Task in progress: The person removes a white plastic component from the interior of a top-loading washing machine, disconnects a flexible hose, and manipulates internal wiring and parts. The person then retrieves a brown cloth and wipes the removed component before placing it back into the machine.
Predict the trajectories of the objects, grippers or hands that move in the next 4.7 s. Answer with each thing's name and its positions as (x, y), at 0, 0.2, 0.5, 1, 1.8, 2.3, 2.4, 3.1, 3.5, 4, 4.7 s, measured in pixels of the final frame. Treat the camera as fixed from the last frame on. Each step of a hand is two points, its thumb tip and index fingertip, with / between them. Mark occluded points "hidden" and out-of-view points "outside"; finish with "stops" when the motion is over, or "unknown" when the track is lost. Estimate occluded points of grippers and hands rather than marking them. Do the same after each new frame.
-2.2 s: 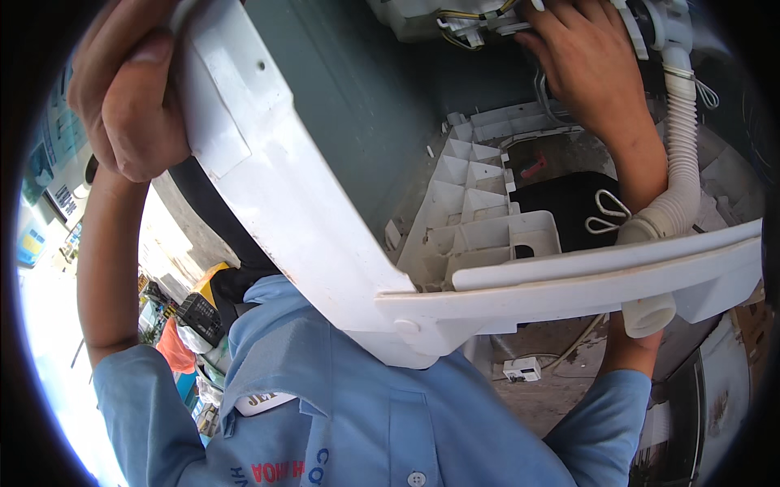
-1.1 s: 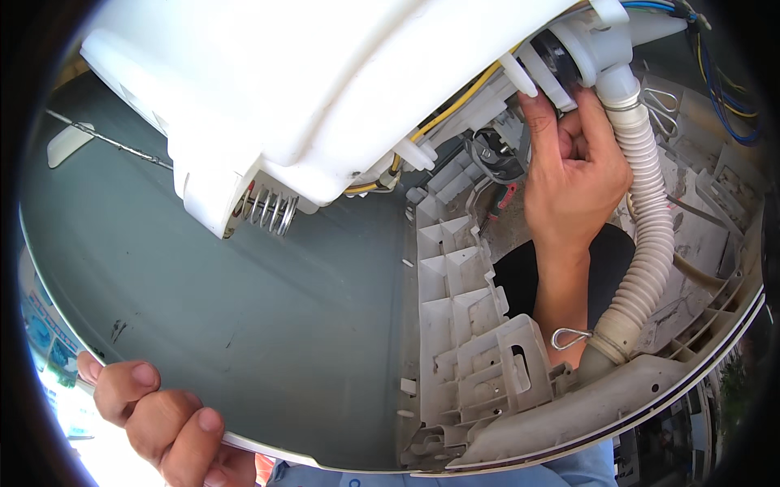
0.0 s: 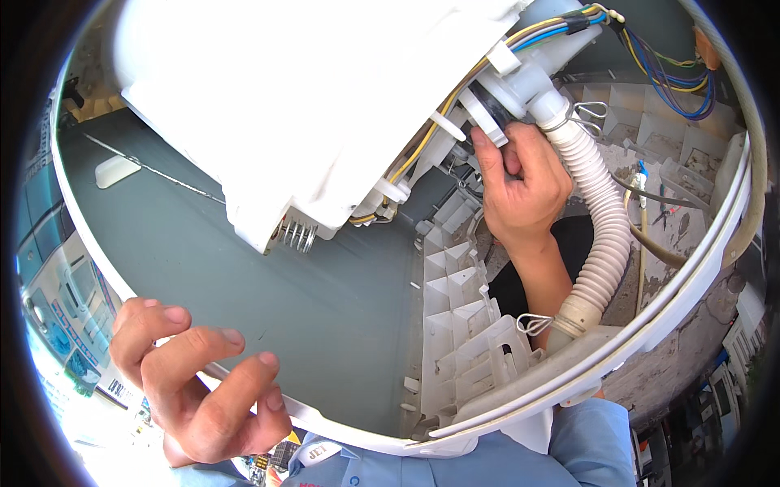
white plastic valve cap with black rubber plunger: (485, 112) (478, 108) (473, 120) (476, 132) (478, 127) (478, 118) (475, 119) (478, 124) (479, 123) (488, 125) (485, 131)
left hand: (255, 381)/(258, 362) (340, 259)/(429, 189) (414, 146)/(465, 104) (414, 140)/(467, 115) (430, 122)/(470, 103) (427, 92)/(468, 81) (425, 94)/(462, 80) (431, 128)/(469, 103) (424, 103)/(470, 91) (439, 150)/(494, 120) (445, 152)/(487, 122)
right hand: (477, 138)/(497, 138) (474, 139)/(495, 128) (470, 146)/(496, 123) (445, 148)/(476, 138) (447, 166)/(481, 132) (440, 164)/(457, 145) (436, 164)/(453, 146) (433, 158)/(460, 139) (435, 151)/(454, 134) (436, 149)/(461, 131) (476, 155)/(500, 139)

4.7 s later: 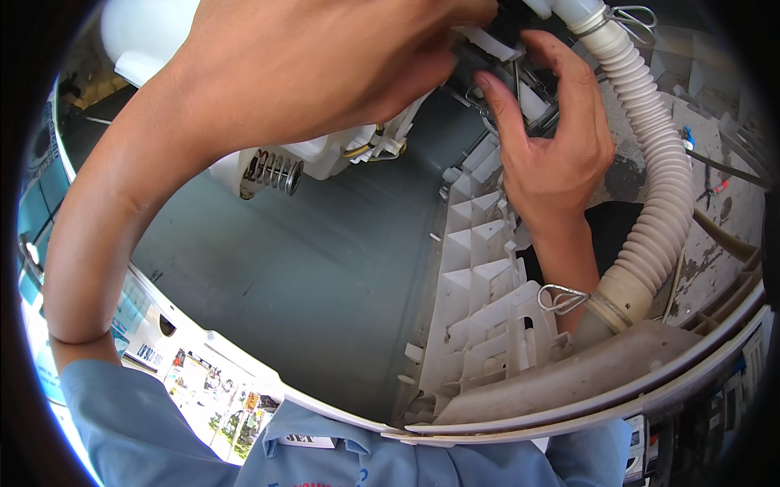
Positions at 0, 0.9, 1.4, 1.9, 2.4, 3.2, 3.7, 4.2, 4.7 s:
white plastic valve cap with black rubber plunger: (492, 37) (482, 16) (502, 20) (487, 20) (475, 21) (462, 41) (471, 53) (479, 67) (487, 81)
left hand: (433, 55)/(481, 10) (465, 21)/outside (466, 21)/outside unknown
right hand: (492, 77)/(518, 54) (502, 32)/(519, 11) (514, 41)/(540, 30) (512, 26)/(536, 23) (498, 51)/(519, 34) (486, 67)/(486, 41) (524, 76)/(538, 53) (494, 4)/(488, 1) (431, 97)/(449, 49)

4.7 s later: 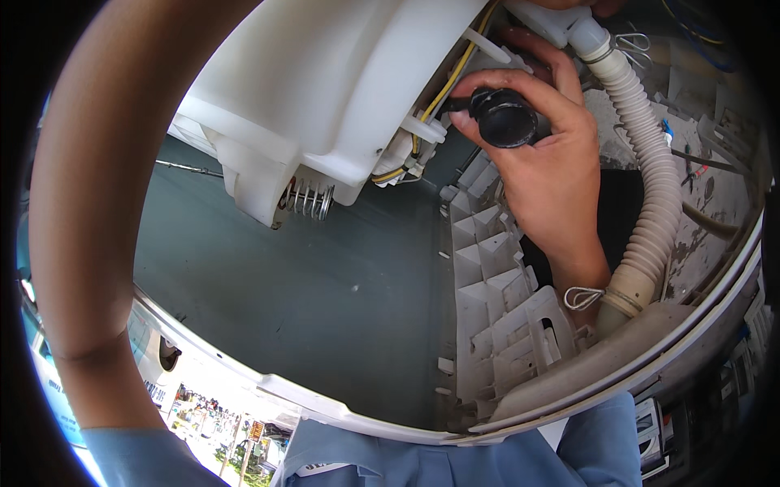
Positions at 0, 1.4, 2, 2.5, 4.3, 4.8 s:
white plastic valve cap with black rubber plunger: (502, 116) (485, 103) (485, 103) hidden (496, 150) (509, 138)
right hand: (451, 131)/(467, 85) (552, 143)/(557, 147) (534, 130)/(534, 104) (542, 123)/(541, 95) unknown

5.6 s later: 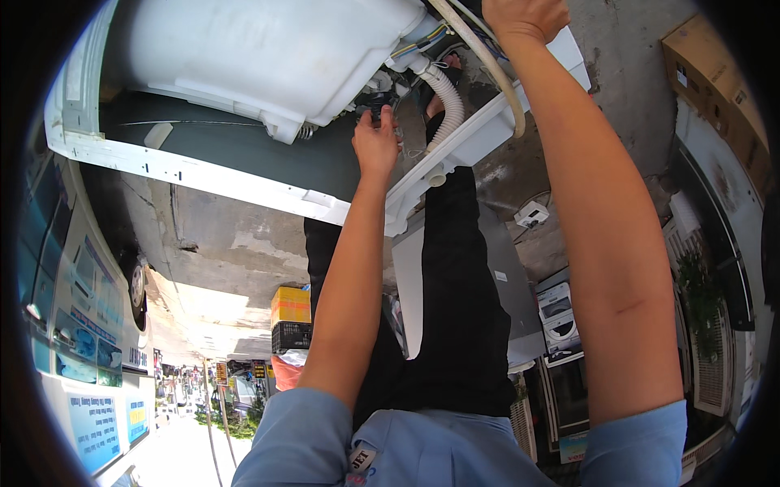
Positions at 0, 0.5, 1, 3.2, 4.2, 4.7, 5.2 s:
white plastic valve cap with black rubber plunger: (374, 105) (373, 107) (383, 77) (383, 77) (387, 84) (403, 89) (401, 94)
left hand: (390, 110)/(384, 116) (384, 112)/(384, 120) (383, 126)/(383, 133) (394, 148)/(385, 127) unknown
right hand: outside outside outside (563, 165)/(562, 157) (374, 78)/(393, 65) (398, 79)/(419, 61) (396, 89)/(413, 73)

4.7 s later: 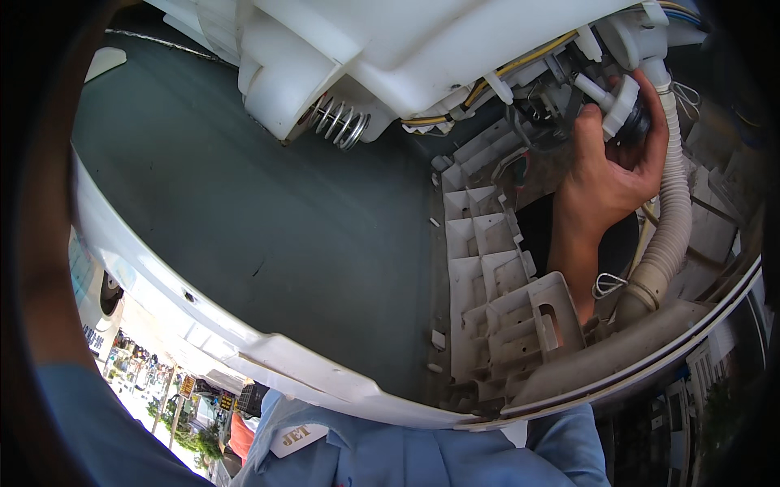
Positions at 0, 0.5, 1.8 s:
right hand: (585, 96)/(636, 73) (568, 119)/(616, 95) (568, 120)/(591, 75)

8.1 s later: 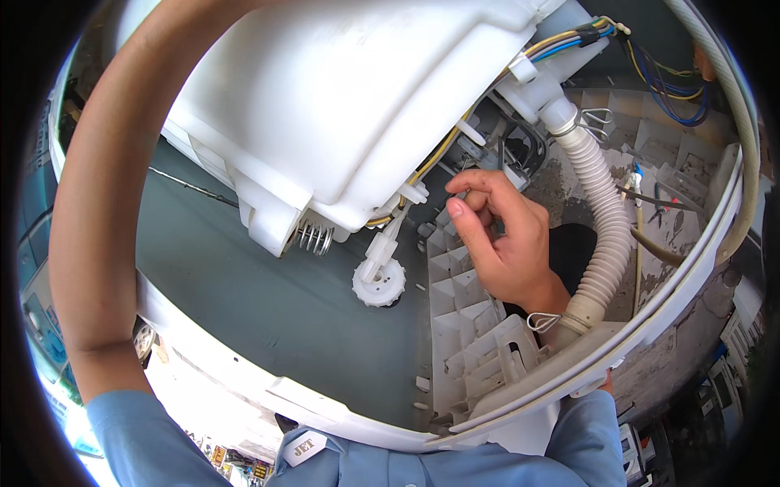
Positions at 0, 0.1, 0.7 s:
right hand: (457, 206)/(458, 196) (466, 200)/(464, 188) (568, 272)/(572, 250)

